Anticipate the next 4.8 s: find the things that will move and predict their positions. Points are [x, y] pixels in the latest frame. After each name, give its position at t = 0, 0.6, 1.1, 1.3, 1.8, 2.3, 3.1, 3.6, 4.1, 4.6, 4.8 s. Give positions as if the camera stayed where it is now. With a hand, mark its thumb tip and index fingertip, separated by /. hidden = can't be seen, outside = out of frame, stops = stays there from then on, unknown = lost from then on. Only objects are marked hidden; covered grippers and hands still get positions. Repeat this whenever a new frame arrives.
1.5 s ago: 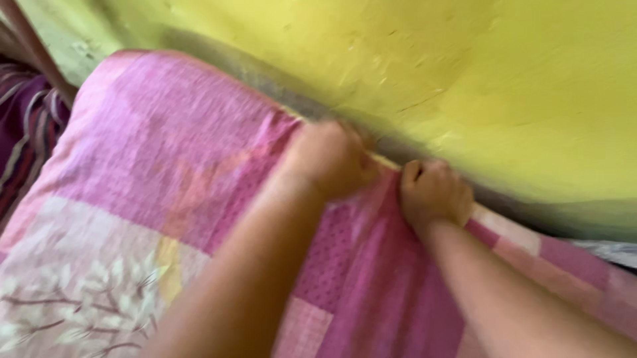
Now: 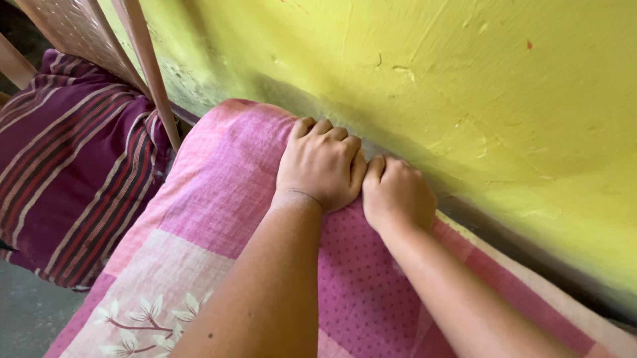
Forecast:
pink patchwork bedsheet: [338, 283] [296, 273] [296, 279] [292, 283] [284, 286] [280, 293] [297, 347] [325, 342] [343, 334] [353, 342] [372, 349]
left hand: [364, 153]/[347, 159] [222, 140]/[169, 129] [180, 165]/[146, 182] [179, 159]/[150, 179] [177, 159]/[144, 171] [172, 162]/[141, 173] [153, 165]/[117, 168] [164, 187]/[139, 201] [188, 239]/[146, 238] [198, 235]/[164, 231] [187, 235]/[180, 223]
right hand: [381, 158]/[381, 174] [348, 154]/[350, 166] [334, 153]/[336, 170] [333, 147]/[338, 162] [276, 143]/[301, 168] [267, 143]/[294, 173] [330, 173]/[338, 209] [351, 181]/[360, 215] [361, 168]/[377, 195] [299, 200]/[323, 172] [191, 254]/[205, 219]

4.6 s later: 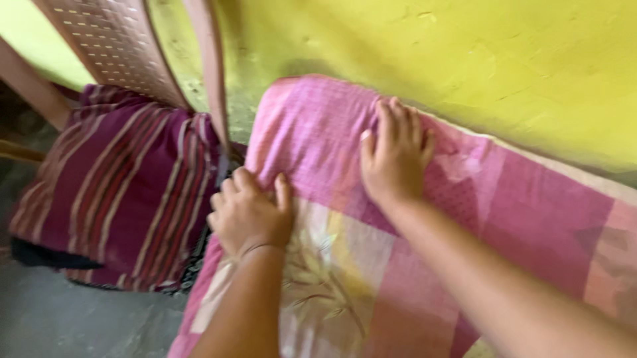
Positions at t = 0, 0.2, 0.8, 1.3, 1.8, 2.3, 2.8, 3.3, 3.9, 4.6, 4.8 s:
pink patchwork bedsheet: [418, 264] [433, 268] outside stops
maroon striped cushion: [124, 184] [124, 184] [112, 180] [124, 155] [120, 175] [246, 226] outside outside outside outside outside
maroon striped cushion: [114, 278] [114, 278] [93, 282] [95, 250] [52, 260] outside hidden outside outside stops
black and white patterned cushion cover: [50, 257] [50, 257] [38, 268] [71, 234] [34, 245] outside hidden outside outside outside outside
black and white patterned cushion cover: [191, 268] [191, 268] [219, 191] [223, 186] [209, 197] outside hidden outside outside stops
left hand: [281, 176]/[247, 179] [269, 179]/[255, 174] [141, 241]/[156, 272] [134, 220]/[164, 224] [92, 218]/[122, 206] [248, 308]/[263, 292] outside outside/[542, 356] outside/[522, 326] outside/[550, 331] outside/[555, 351]
right hand: [366, 131]/[382, 104] [279, 192]/[285, 162] [166, 238]/[223, 199] [145, 219]/[202, 197] [164, 201]/[215, 198] [330, 253]/[307, 257] outside outside outside outside outside

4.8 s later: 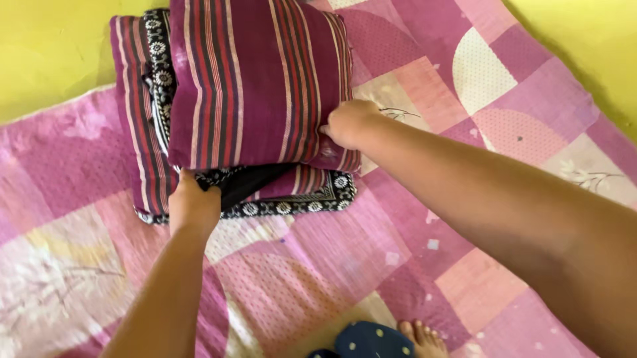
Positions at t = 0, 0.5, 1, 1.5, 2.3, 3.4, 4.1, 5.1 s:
maroon striped cushion: [261, 85] [277, 122] [283, 117] [264, 108] [268, 107] [480, 99] [495, 115] [495, 115]
black and white patterned cushion cover: [229, 182] [280, 233] [289, 229] [289, 229] [289, 229] [289, 229] [365, 125] [475, 91]
left hand: [212, 189]/[191, 168] [272, 243]/[270, 231] [229, 162]/[221, 178] [224, 149]/[222, 160] [242, 152]/[217, 152] [244, 173]/[189, 181] [372, 121]/[377, 100] [407, 149]/[388, 126]
right hand: [320, 135]/[340, 130] [372, 177]/[352, 154] [395, 188]/[377, 163] [381, 142]/[390, 111] [362, 107]/[364, 122] [551, 116]/[612, 87] [390, 117]/[378, 116] [602, 18]/[578, 18]

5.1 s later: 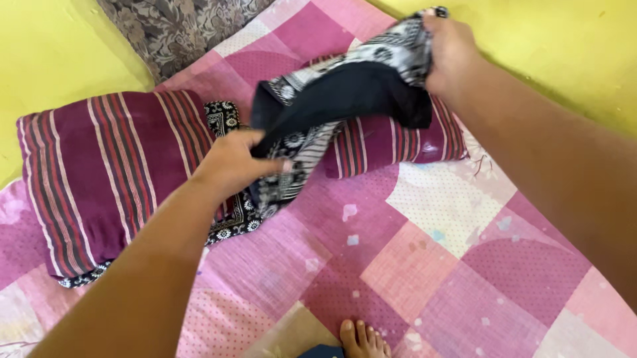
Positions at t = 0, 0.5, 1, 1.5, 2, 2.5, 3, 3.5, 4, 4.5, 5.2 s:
maroon striped cushion: [388, 129] [388, 129] [388, 129] [388, 129] [404, 108] [451, 122] [479, 88] [386, 155] [334, 168] [331, 178] [327, 148]
black and white patterned cushion cover: [338, 104] [301, 110] [237, 6] [297, 121] [292, 129] [283, 125] [295, 109] [283, 87] [283, 87] [278, 88] [286, 76]
left hand: [287, 169]/[274, 153] [217, 109]/[218, 116] [156, 41]/[139, 16] [307, 186]/[295, 152] [315, 203]/[289, 157] [299, 196]/[282, 156] [343, 132]/[307, 111] [298, 146]/[280, 131] [250, 148]/[252, 157] [267, 157]/[275, 155] [271, 111]/[259, 108]
right hand: [428, 15]/[411, 21] [392, 56]/[382, 63] outside [389, 70]/[393, 68] [410, 76]/[435, 81] [497, 82]/[543, 68] [525, 43]/[545, 32] [400, 109]/[403, 90] [355, 123]/[371, 98] [341, 136]/[363, 114] [330, 123]/[351, 100]

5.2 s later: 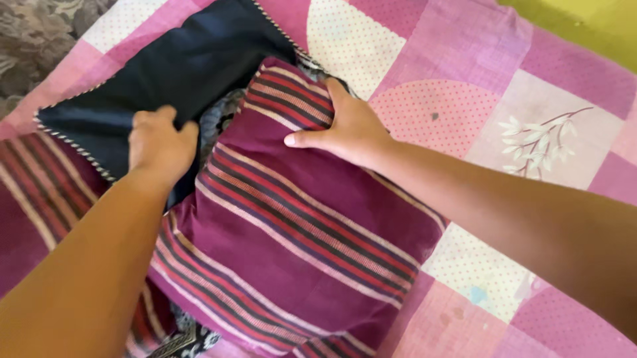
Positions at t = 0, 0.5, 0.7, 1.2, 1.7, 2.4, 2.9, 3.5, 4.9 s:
maroon striped cushion: [294, 219] [300, 230] [295, 235] [297, 244] [299, 210] [285, 201] [274, 198] [274, 199] [279, 199]
black and white patterned cushion cover: [184, 89] [203, 77] [188, 94] [128, 159] [67, 206] [168, 133] [173, 60] [93, 1] [180, 206]
left hand: [192, 120]/[172, 114] [237, 113]/[229, 88] [225, 153]/[237, 111] [106, 231]/[91, 231] [97, 217]/[87, 209] [206, 221]/[213, 160] [166, 136]/[156, 96] [147, 62]/[155, 31] [154, 228]/[147, 216]
right hand: [292, 145]/[320, 90] [288, 152]/[272, 87] [276, 143]/[265, 92] [252, 169]/[248, 134] [209, 252]/[161, 216] [318, 135]/[338, 109] [300, 162]/[296, 103] [265, 141]/[252, 81] [327, 306]/[240, 292]

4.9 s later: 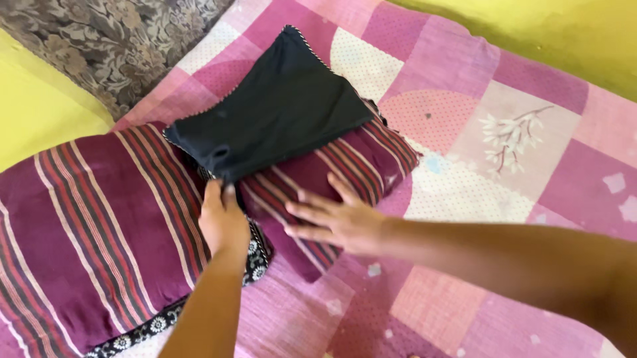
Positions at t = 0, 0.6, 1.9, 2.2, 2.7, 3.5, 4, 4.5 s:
maroon striped cushion: [314, 179] [271, 138] [285, 156] [291, 147] [287, 128] [304, 144] [293, 144] [271, 166]
black and white patterned cushion cover: [274, 114] [236, 59] [213, 141] [220, 135] [225, 131] [232, 142] [237, 135] [238, 133]
left hand: [228, 186]/[223, 179] [263, 104]/[249, 107] [312, 206]/[327, 155] [306, 182]/[330, 148] [277, 146]/[297, 122] [309, 190]/[331, 171] [295, 177]/[320, 165] [298, 220]/[279, 205]
right hand: [350, 260]/[284, 235] [289, 140]/[271, 111] [335, 147]/[332, 149] [348, 129]/[337, 136] [364, 142]/[368, 151] [363, 204]/[356, 201] [344, 196]/[342, 193] [342, 122]/[339, 117]

